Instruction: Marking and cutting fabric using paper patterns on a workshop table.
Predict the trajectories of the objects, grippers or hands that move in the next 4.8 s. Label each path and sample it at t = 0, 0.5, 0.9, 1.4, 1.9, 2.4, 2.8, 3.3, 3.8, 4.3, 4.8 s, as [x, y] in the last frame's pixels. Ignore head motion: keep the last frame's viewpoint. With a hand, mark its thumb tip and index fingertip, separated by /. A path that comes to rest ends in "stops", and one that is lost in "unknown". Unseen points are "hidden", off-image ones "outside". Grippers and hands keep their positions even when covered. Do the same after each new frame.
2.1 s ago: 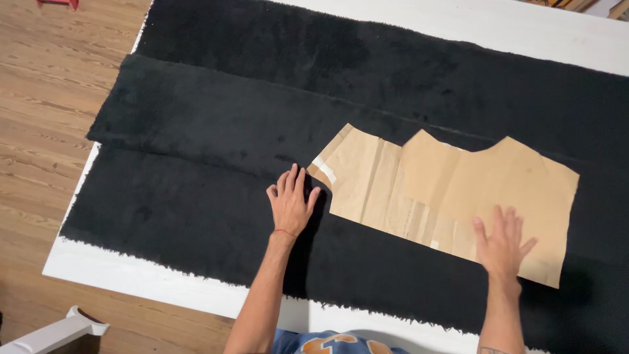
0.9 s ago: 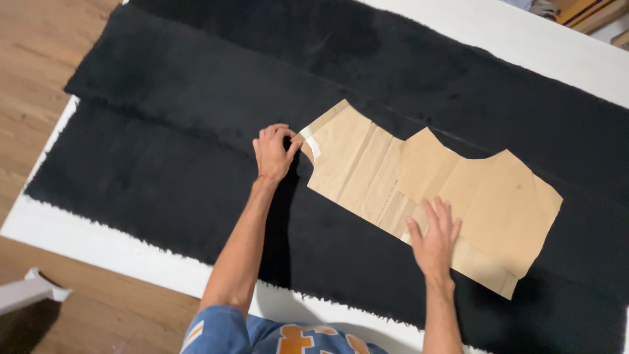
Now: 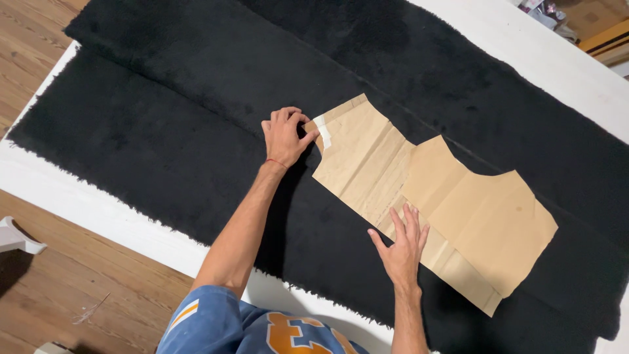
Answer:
right hand: [371, 232]/[392, 210] [370, 233]/[389, 210] [369, 233]/[389, 209] [370, 233]/[389, 210] [367, 232]/[389, 209] [354, 227]/[376, 201] [353, 227]/[375, 202] [355, 229]/[379, 203] [363, 228]/[390, 204] stops

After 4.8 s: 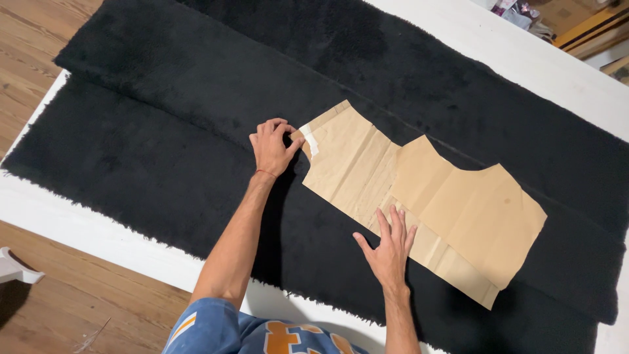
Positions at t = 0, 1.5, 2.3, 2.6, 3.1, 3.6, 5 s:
right hand: [356, 236]/[379, 210] [285, 222]/[303, 182] [284, 222]/[304, 182] [283, 221]/[304, 182] [283, 221]/[303, 182] [283, 226]/[303, 183] [373, 228]/[380, 214]

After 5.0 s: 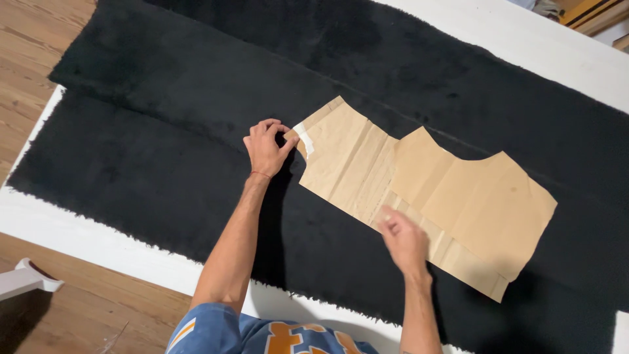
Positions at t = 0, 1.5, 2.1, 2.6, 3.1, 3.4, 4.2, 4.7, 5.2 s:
short tan paper bodice pattern: [472, 203] [399, 183] [401, 186] [401, 188] [402, 188] [405, 188] [403, 189] stops
long creased paper pattern with white tape: [389, 189] [503, 232] stops
left hand: [296, 138]/[287, 133] [339, 181]/[328, 148] [341, 184]/[331, 149] [341, 187]/[331, 152] [327, 170]/[328, 148] [314, 160]/[322, 146] [327, 176]/[323, 142] stops
right hand: [378, 223]/[384, 208] [339, 205]/[344, 180] [371, 231]/[390, 196] stops

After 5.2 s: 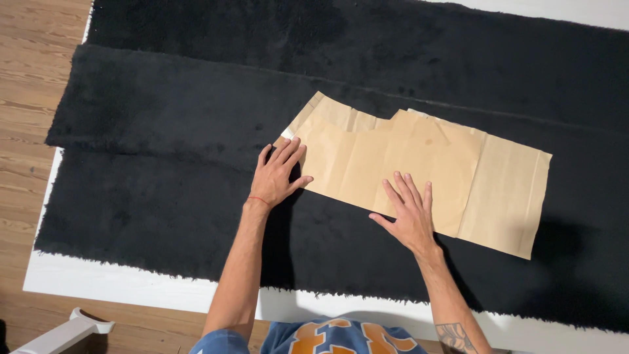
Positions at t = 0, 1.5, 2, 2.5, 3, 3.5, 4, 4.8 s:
short tan paper bodice pattern: [388, 169] [392, 175] [406, 158] stops
left hand: [314, 178]/[302, 146] [315, 181]/[299, 149] [302, 171]/[287, 155] [332, 179]/[324, 160] [382, 186]/[372, 172] [368, 196]/[360, 184] [346, 224]/[334, 211] [388, 231]/[377, 220]
right hand: [372, 217]/[386, 181] [372, 228]/[390, 190] [378, 246]/[401, 211] [488, 299]/[505, 294] outside outside outside outside

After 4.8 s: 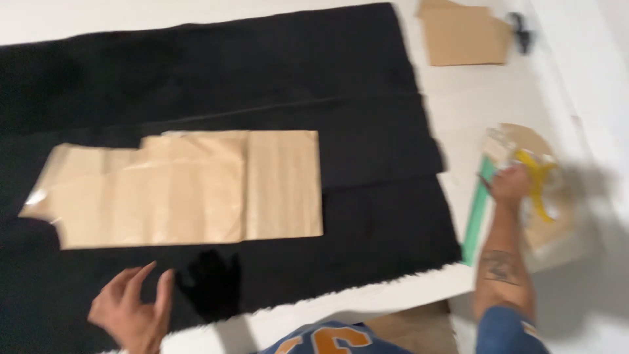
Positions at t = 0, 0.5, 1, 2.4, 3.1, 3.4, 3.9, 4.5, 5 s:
short tan paper bodice pattern: [152, 195] [152, 195] [152, 195] [144, 202] [131, 204] [127, 202] [136, 203] stops
blue pen: hidden hidden [397, 185] [174, 192] [182, 217] [179, 227] [179, 228] [183, 227] [184, 225]
left hand: [167, 273]/[150, 267] [140, 290]/[119, 284] [108, 255]/[106, 239] [113, 238]/[117, 211] [92, 240]/[91, 209] [77, 246]/[44, 217] [94, 245]/[70, 216] [99, 245]/[78, 219] [107, 265]/[76, 219]

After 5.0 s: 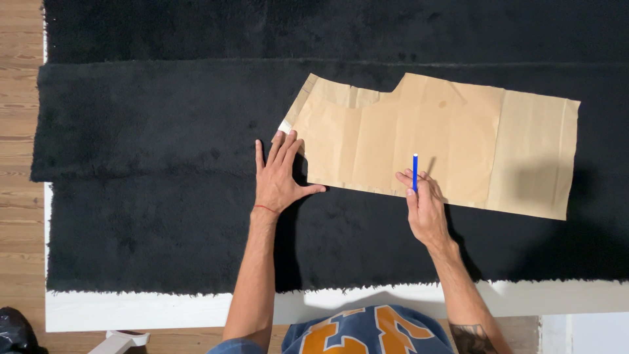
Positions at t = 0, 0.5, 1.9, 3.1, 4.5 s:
blue pen: [415, 172] [415, 174] [432, 192] [411, 196] [409, 195]
left hand: [330, 193]/[298, 141] [328, 187]/[297, 141] [318, 170]/[298, 142] stops
right hand: [411, 187]/[405, 177] [411, 188]/[405, 180] [400, 192]/[403, 189] [381, 194]/[392, 193] [379, 195]/[388, 195]

